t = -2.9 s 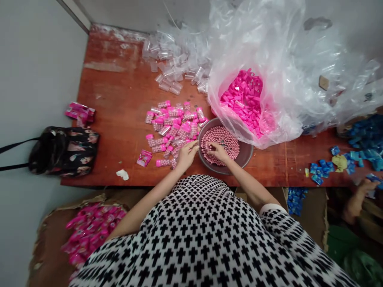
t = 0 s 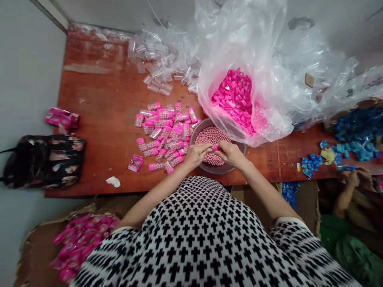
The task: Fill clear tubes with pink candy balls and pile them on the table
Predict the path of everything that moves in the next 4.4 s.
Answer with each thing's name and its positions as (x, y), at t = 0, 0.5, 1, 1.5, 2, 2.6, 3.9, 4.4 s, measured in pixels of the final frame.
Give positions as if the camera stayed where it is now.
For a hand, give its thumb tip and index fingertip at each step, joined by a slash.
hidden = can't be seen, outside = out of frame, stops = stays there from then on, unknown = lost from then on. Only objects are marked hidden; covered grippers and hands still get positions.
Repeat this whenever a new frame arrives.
clear plastic tube: (209, 149) (203, 142) (205, 144) (206, 140) (207, 142) (200, 138) hidden hidden
pink flip cap: (215, 148) (213, 141) (210, 142) (210, 137) (211, 139) (204, 134) hidden hidden
clear plastic tube: hidden hidden hidden hidden hidden hidden (217, 145) (204, 148)
left hand: (212, 149)/(215, 147) (207, 144)/(208, 139) (208, 144)/(211, 142) (205, 136)/(208, 134) (207, 138)/(209, 136) (201, 134)/(202, 132) (214, 149)/(217, 152) (196, 149)/(196, 148)
right hand: (215, 151)/(218, 151) (221, 148)/(218, 140) (211, 144)/(209, 143) (211, 132)/(205, 136) (212, 134)/(208, 139) (207, 129)/(202, 136) (215, 148)/(215, 139) (204, 150)/(203, 150)

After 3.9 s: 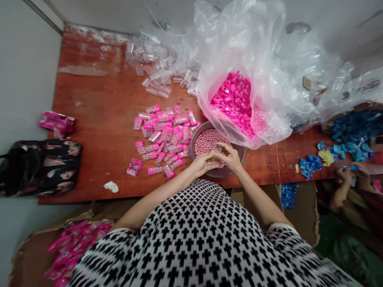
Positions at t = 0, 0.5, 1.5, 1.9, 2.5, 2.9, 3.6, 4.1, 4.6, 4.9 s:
clear plastic tube: (218, 149) (204, 151) (214, 149) (205, 140) (204, 136) (211, 120) (218, 144) (213, 149) (215, 153) (212, 155)
pink flip cap: hidden hidden hidden hidden hidden (234, 115) (226, 144) (219, 148) (221, 152) (217, 153)
left hand: (215, 153)/(218, 156) (197, 153)/(196, 152) (213, 150)/(212, 145) (208, 141)/(207, 138) (207, 136)/(206, 135) (213, 122)/(212, 117) (220, 146)/(220, 142) (214, 150)/(217, 147) (217, 155)/(220, 152) (215, 156)/(217, 156)
right hand: (215, 152)/(215, 143) (204, 153)/(203, 153) (214, 152)/(214, 149) (239, 118)/(236, 117) (229, 97)/(229, 95) (232, 119)/(229, 113) (227, 147)/(225, 143) (221, 152)/(219, 147) (222, 156)/(222, 155) (218, 155)/(220, 158)

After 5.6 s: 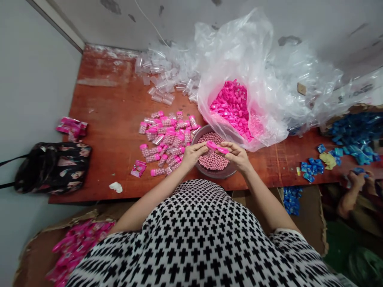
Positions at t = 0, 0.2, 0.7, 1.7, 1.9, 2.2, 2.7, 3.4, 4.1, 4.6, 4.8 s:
clear plastic tube: (167, 101) (167, 101) (167, 101) (167, 101) (167, 101) (167, 97) (205, 145) (203, 152) (214, 150) (212, 151) (206, 148)
left hand: (208, 148)/(208, 142) (212, 155)/(214, 151) (210, 152)/(213, 151) (166, 105)/(165, 106) (171, 98)/(165, 97) (174, 100)/(166, 91) (208, 148)/(209, 137) (195, 156)/(196, 148) (213, 152)/(212, 147) (211, 151)/(212, 148) (207, 148)/(209, 145)
right hand: (224, 155)/(221, 144) (221, 153)/(218, 149) (213, 149)/(211, 151) (198, 152)/(198, 157) (198, 151)/(198, 156) (199, 147)/(197, 154) (207, 145)/(203, 140) (202, 156)/(199, 149) (213, 156)/(212, 145) (213, 156)/(213, 153) (217, 158)/(216, 154)

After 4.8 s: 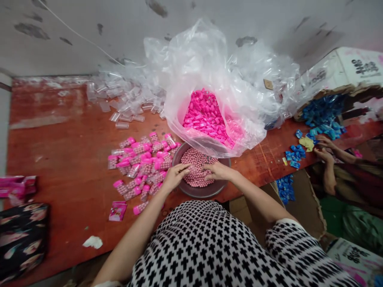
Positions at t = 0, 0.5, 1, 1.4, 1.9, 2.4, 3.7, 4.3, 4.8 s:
clear plastic tube: (190, 169) (186, 165) (189, 159) (197, 160) (195, 170) (196, 169) (193, 169) (183, 169) (137, 162)
pink flip cap: hidden hidden hidden (202, 155) (198, 164) (201, 160) (196, 163) (186, 163) (141, 157)
left hand: (191, 170)/(192, 165) (188, 165)/(190, 161) (191, 160)/(193, 156) (197, 164)/(198, 157) (197, 173)/(201, 168) (195, 168)/(198, 164) (193, 169)/(193, 164) (185, 169)/(185, 166) (143, 157)/(144, 153)
right hand: (204, 177)/(202, 172) (220, 119)/(224, 115) unknown

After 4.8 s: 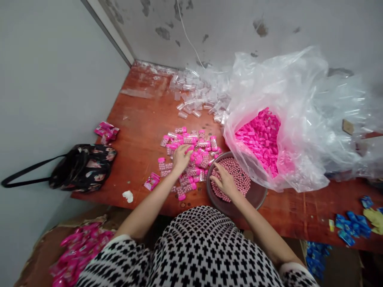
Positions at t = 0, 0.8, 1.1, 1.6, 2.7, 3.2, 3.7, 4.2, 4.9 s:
clear plastic tube: (196, 113) (207, 125) (224, 162) (237, 174) (235, 185) (222, 178) (223, 173) (239, 172) (236, 189)
pink flip cap: hidden hidden hidden hidden hidden hidden (268, 144) (245, 170) (240, 184)
left hand: (193, 150)/(194, 147) (210, 130)/(207, 122) (224, 170)/(225, 156) (218, 189)/(219, 180) (231, 186)/(232, 180) (227, 182)/(226, 176) (227, 177)/(224, 172) (241, 171)/(240, 166) (237, 190)/(239, 185)
right hand: (211, 177)/(213, 162) (223, 161)/(224, 153) (228, 161)/(221, 156) (239, 173)/(236, 172) (236, 191)/(234, 185) (256, 172)/(253, 169) (267, 143)/(268, 141) (242, 181)/(244, 178) (244, 194)/(242, 188)

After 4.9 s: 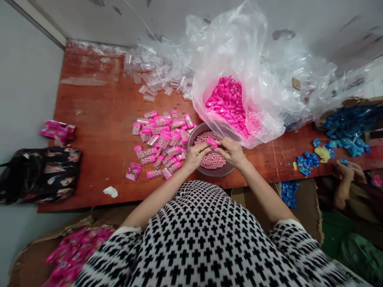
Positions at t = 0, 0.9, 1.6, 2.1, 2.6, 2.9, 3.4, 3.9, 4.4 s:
clear plastic tube: (208, 147) (202, 144) (181, 136) hidden hidden hidden hidden hidden hidden
pink flip cap: (212, 143) (206, 140) (185, 132) hidden hidden hidden hidden hidden hidden
clear plastic tube: (149, 98) (149, 98) (149, 98) (145, 96) (169, 111) (201, 144) (203, 156) (209, 153) (211, 152)
left hand: (210, 149)/(212, 146) (203, 144)/(203, 142) (182, 137)/(183, 136) (148, 99)/(140, 95) (168, 114)/(166, 116) (202, 144)/(201, 147) (191, 154)/(191, 151) (207, 152)/(209, 148) (211, 155)/(212, 152)
right hand: (215, 149)/(213, 145) (205, 154)/(205, 135) (185, 149)/(187, 127) (193, 144)/(188, 136) (194, 133)/(193, 118) (204, 147)/(201, 140) (202, 160)/(198, 155) (210, 156)/(209, 152) (211, 158)/(210, 154)

